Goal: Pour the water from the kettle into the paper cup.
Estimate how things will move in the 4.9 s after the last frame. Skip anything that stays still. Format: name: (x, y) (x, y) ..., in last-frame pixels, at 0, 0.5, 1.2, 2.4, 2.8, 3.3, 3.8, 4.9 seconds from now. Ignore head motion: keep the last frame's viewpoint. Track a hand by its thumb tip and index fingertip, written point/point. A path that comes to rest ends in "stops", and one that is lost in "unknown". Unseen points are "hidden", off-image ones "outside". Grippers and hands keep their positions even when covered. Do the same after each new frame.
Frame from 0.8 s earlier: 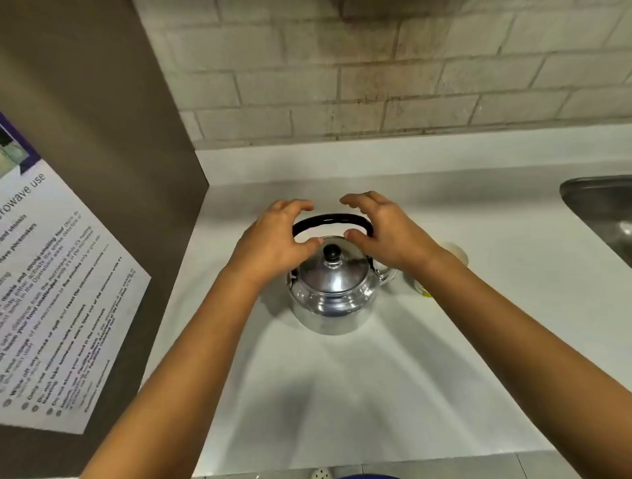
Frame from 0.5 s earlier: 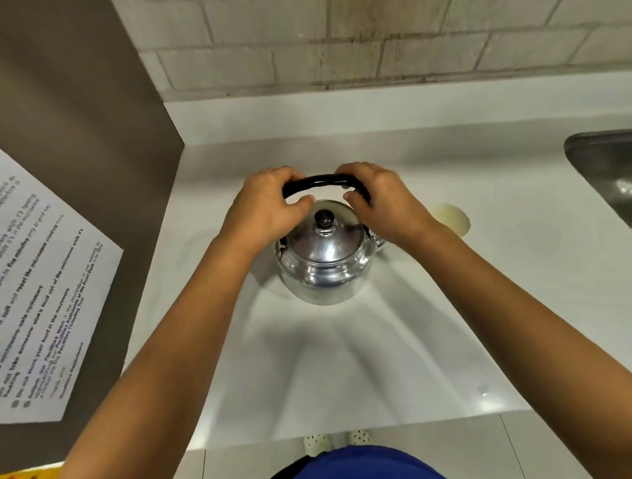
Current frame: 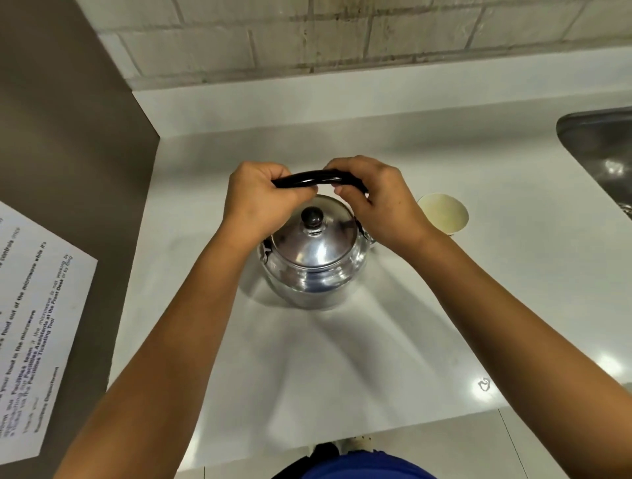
silver metal kettle with black handle: (314, 246) (314, 243) (357, 222) (378, 208) (381, 204) (386, 200) (386, 198) (388, 194)
left hand: (313, 188)/(295, 200) (313, 171)/(293, 182) (362, 155)/(361, 165) (406, 144)/(414, 152) (416, 141)/(421, 147) (427, 134)/(434, 137) (432, 131)/(434, 132) (435, 125)/(434, 129)
right hand: (338, 187)/(321, 169) (343, 263)/(365, 219) (364, 259)/(377, 221) (370, 252)/(376, 214) (372, 251)/(376, 214) (370, 246)/(372, 214) (367, 245)/(371, 213) (367, 240)/(370, 212)

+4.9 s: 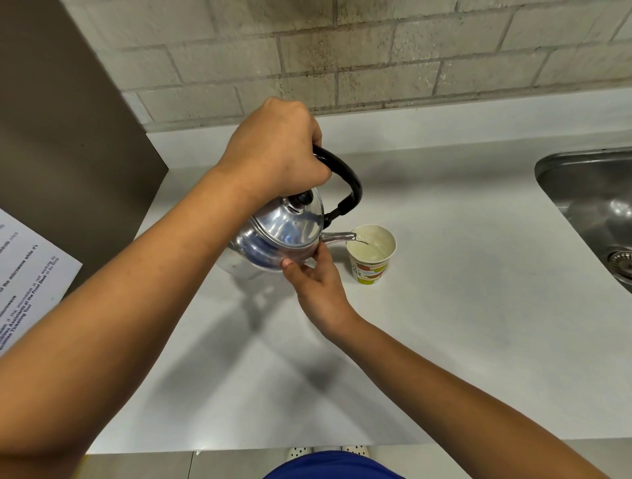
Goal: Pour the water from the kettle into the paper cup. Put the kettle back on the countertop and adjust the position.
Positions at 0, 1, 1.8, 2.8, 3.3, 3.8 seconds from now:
silver metal kettle with black handle: (281, 220) (284, 218) (266, 228) (238, 258) (238, 274) (242, 274)
left hand: (315, 165)/(313, 168) (317, 163)/(318, 164) (274, 169)/(262, 176) (233, 199)/(212, 201) (234, 218)/(215, 223) (237, 222)/(223, 225)
right hand: (281, 261)/(293, 237) (281, 260)/(295, 235) (292, 257)/(323, 226) (249, 190)/(238, 178) (247, 209)/(234, 200) (254, 215)/(243, 205)

